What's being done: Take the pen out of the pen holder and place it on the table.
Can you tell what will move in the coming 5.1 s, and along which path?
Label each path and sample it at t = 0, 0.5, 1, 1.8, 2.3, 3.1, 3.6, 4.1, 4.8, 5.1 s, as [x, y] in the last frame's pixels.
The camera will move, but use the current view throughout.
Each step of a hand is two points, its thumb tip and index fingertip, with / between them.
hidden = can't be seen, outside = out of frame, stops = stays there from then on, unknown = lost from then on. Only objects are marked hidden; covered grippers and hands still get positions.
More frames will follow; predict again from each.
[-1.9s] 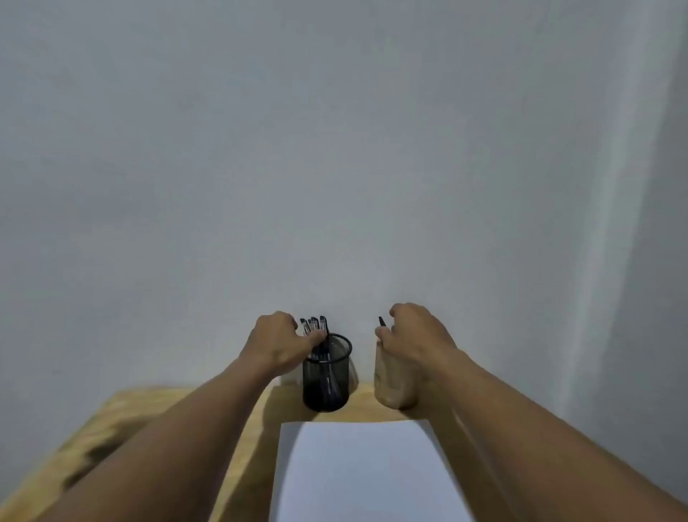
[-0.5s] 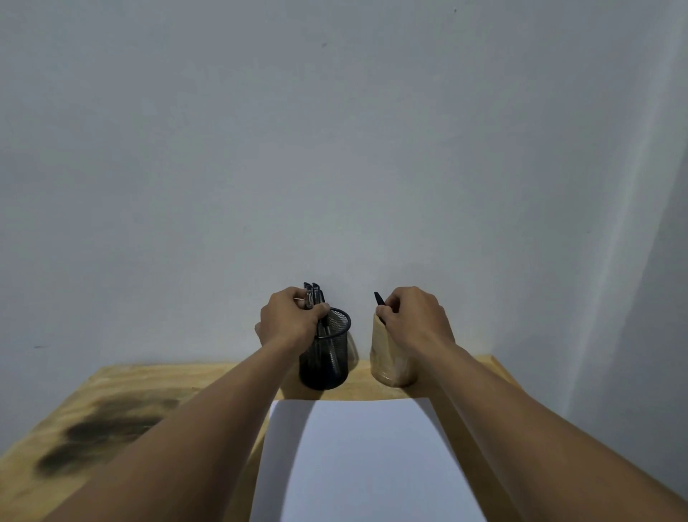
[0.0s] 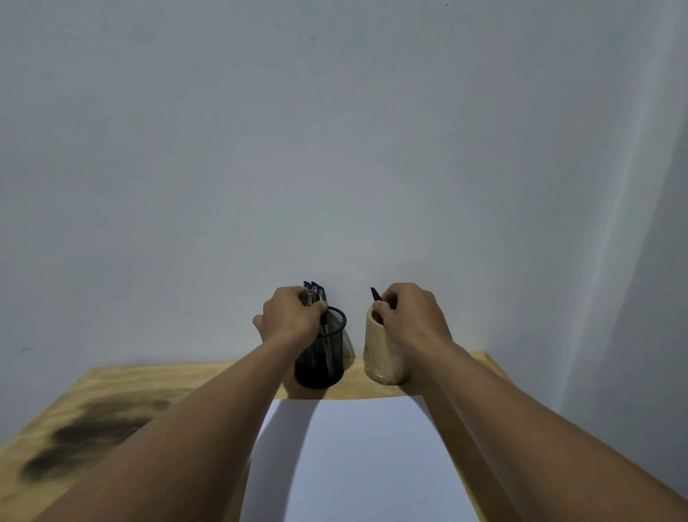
bunch of clear pens: [319, 319] [309, 313] [314, 316] [326, 322] [329, 321] [329, 324] [327, 310] [267, 249] [48, 518] outside
black pen: [378, 301] [384, 305] [383, 308] [385, 312] [387, 315] [388, 313] [389, 311] [337, 249] [164, 501] [163, 518]
left hand: [321, 296]/[313, 303] [315, 296]/[307, 298] [329, 298]/[315, 301] [335, 316]/[326, 290] [344, 313]/[328, 311] [345, 314]/[335, 313] [337, 294]/[331, 297] [276, 222]/[279, 228] [118, 449]/[99, 455] [115, 470]/[83, 473]
right hand: [381, 300]/[381, 309] [382, 284]/[379, 291] [380, 288]/[378, 295] [384, 290]/[382, 297] [387, 293]/[386, 301] [389, 291]/[385, 296] [389, 285]/[385, 290] [340, 211]/[338, 219] [179, 439]/[189, 449] [177, 455]/[187, 460]

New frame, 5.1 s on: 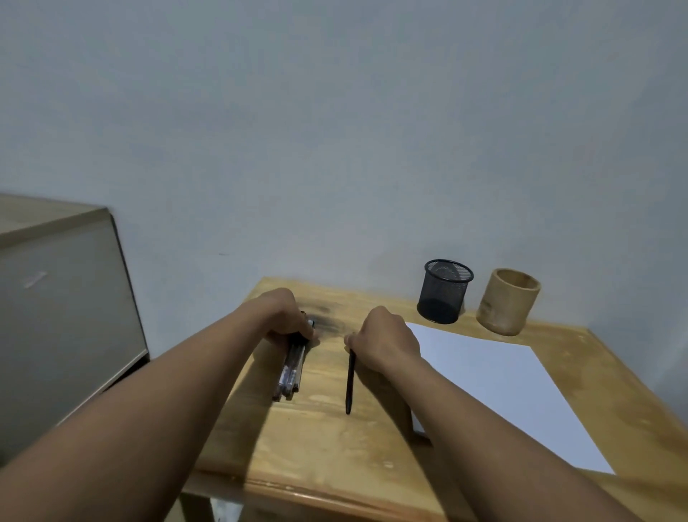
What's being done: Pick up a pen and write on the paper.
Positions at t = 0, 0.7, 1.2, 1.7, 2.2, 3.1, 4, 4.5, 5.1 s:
bunch of clear pens: [294, 361] [306, 350] stops
black pen: [350, 373] [355, 375] [364, 339] [439, 292] [499, 282] [471, 331] [458, 315] [449, 324] [453, 323]
black pen cap: hidden hidden hidden hidden [441, 292] [407, 316] stops
left hand: [319, 338]/[297, 336] [338, 330]/[351, 318] [345, 327]/[355, 330] [394, 293]/[399, 295] [439, 291]/[446, 295] [396, 311]/[402, 312] [424, 355]/[410, 332] stops
right hand: [356, 339]/[368, 342] [350, 360]/[365, 358] [383, 343]/[383, 344] [460, 270]/[436, 291] [464, 285]/[461, 288] [446, 324]/[438, 328] [437, 320]/[435, 326] [429, 326]/[431, 330] [433, 327]/[435, 331]

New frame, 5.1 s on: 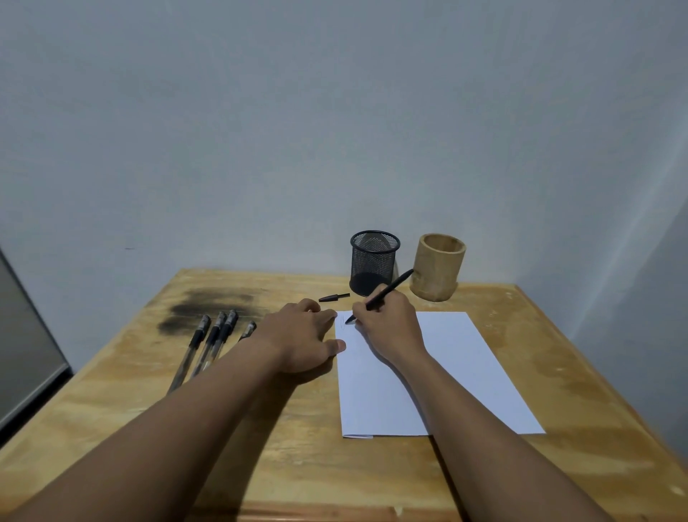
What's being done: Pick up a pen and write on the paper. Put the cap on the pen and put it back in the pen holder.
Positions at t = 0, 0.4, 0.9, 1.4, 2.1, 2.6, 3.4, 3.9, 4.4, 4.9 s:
black pen: [380, 296] [383, 296] [385, 296] [392, 286] [408, 275] [419, 268] [418, 268] [481, 228] [464, 228] [459, 241]
black pen cap: [333, 297] [333, 297] [333, 297] [333, 297] [345, 284] [373, 278] hidden hidden hidden hidden
left hand: [346, 339]/[337, 309] [347, 340]/[337, 309] [346, 341]/[337, 308] [344, 333]/[333, 316] [337, 286]/[342, 285] [366, 279]/[369, 281] [386, 259]/[386, 259] [446, 262]/[428, 245] [452, 276]/[428, 252] [447, 276]/[415, 247]
right hand: [359, 303]/[362, 306] [363, 303]/[366, 308] [363, 304]/[368, 308] [366, 289]/[368, 294] [383, 274]/[382, 278] [389, 266]/[392, 271] [437, 277]/[442, 276] [478, 216]/[478, 217] [467, 218]/[465, 221] [463, 223]/[476, 207]

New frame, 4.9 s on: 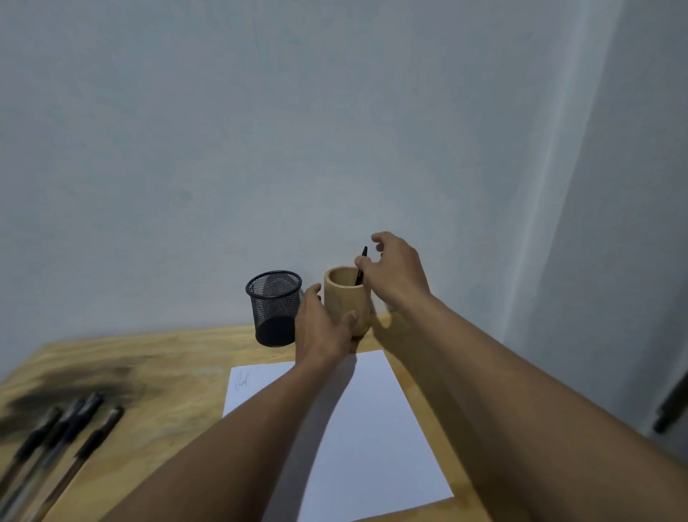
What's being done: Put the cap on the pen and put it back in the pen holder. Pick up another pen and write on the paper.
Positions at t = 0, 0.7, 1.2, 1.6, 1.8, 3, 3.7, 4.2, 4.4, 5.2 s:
clear pen with black grip: [79, 463] [58, 481] [42, 495] [54, 489] [51, 486] [250, 325] [268, 322] [273, 321] [273, 321] [287, 351]
clear pen cap with black clip: hidden hidden hidden hidden hidden [207, 362] [219, 349] [222, 346] [223, 343] [241, 357]
left hand: [353, 312]/[318, 284] [147, 413]/[125, 372] [54, 493]/[52, 467] [39, 494]/[50, 480] [43, 483]/[52, 474] [202, 355]/[211, 366] [212, 342]/[221, 360] [224, 337]/[226, 360] [224, 333]/[224, 358] [232, 356]/[240, 350]
right hand: [359, 254]/[374, 236] [188, 386]/[192, 365] [98, 445]/[73, 438] [100, 446]/[94, 438] [94, 447]/[90, 445] [231, 334]/[235, 338] [247, 325]/[245, 331] [256, 322]/[253, 328] [255, 318]/[253, 328] [270, 355]/[272, 363]

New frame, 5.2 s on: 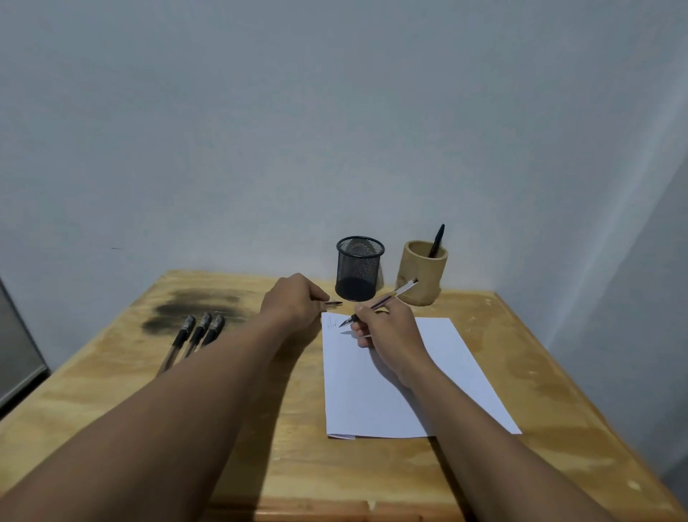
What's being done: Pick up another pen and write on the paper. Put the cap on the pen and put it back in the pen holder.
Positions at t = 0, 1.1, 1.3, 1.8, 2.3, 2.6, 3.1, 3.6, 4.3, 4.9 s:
clear pen with black grip: [378, 302] [368, 314] [367, 315] [370, 316] [374, 314] [375, 313] [391, 286] [396, 288] [399, 277] [378, 268]
clear pen cap with black clip: [330, 303] [330, 309] [330, 309] [330, 309] [330, 309] [330, 309] [332, 308] [333, 295] [355, 281] hidden
left hand: [323, 301]/[328, 299] [323, 350]/[325, 328] [323, 350]/[325, 328] [322, 350]/[324, 327] [324, 350]/[325, 326] [323, 349]/[324, 323] [319, 305]/[317, 302] [321, 293]/[328, 296] [343, 275]/[352, 285] [331, 254]/[340, 262]
right hand: [361, 304]/[359, 311] [345, 320]/[352, 326] [343, 321]/[349, 328] [346, 322]/[354, 324] [350, 320]/[359, 322] [349, 323]/[357, 326] [370, 285]/[365, 294] [375, 286]/[376, 286] [374, 272]/[375, 276] [393, 273]/[397, 272]

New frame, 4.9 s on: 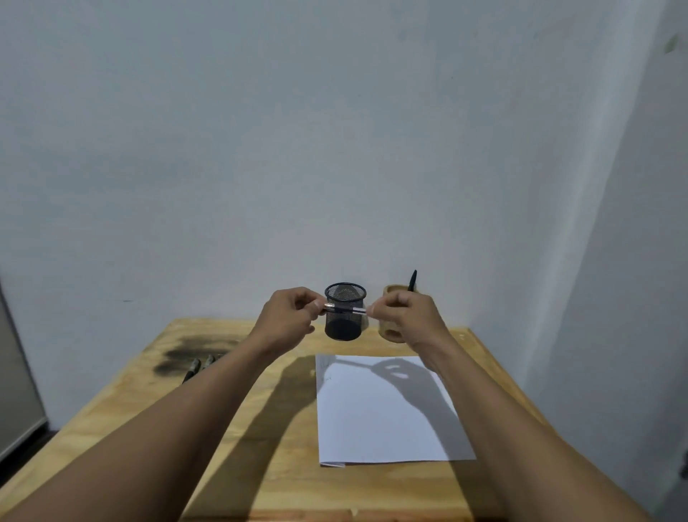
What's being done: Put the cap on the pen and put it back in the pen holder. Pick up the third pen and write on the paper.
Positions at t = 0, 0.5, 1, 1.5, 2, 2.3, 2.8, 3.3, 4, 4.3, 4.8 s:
clear pen with black grip: [358, 310] [378, 270] [347, 281] [339, 298] stops
clear pen with black grip: hidden hidden hidden hidden hidden hidden [205, 401] [236, 366] [360, 317] [388, 315] [366, 353]
left hand: [318, 300]/[326, 306] [336, 309]/[319, 291] [349, 324]/[333, 303] [349, 325]/[327, 301] [245, 350]/[229, 325] [209, 392]/[196, 372] [201, 405]/[196, 398] [233, 366]/[226, 359] [320, 335]/[323, 338] [311, 343]/[316, 357] [306, 342]/[314, 341]
right hand: [369, 313]/[373, 312] [374, 266]/[374, 264] [342, 279]/[348, 274] [349, 277]/[352, 273] [276, 324]/[276, 315] [228, 372]/[210, 371] [218, 386]/[210, 389] [263, 358]/[255, 356] [336, 322]/[334, 324] [365, 320]/[361, 324] [347, 354]/[346, 361]

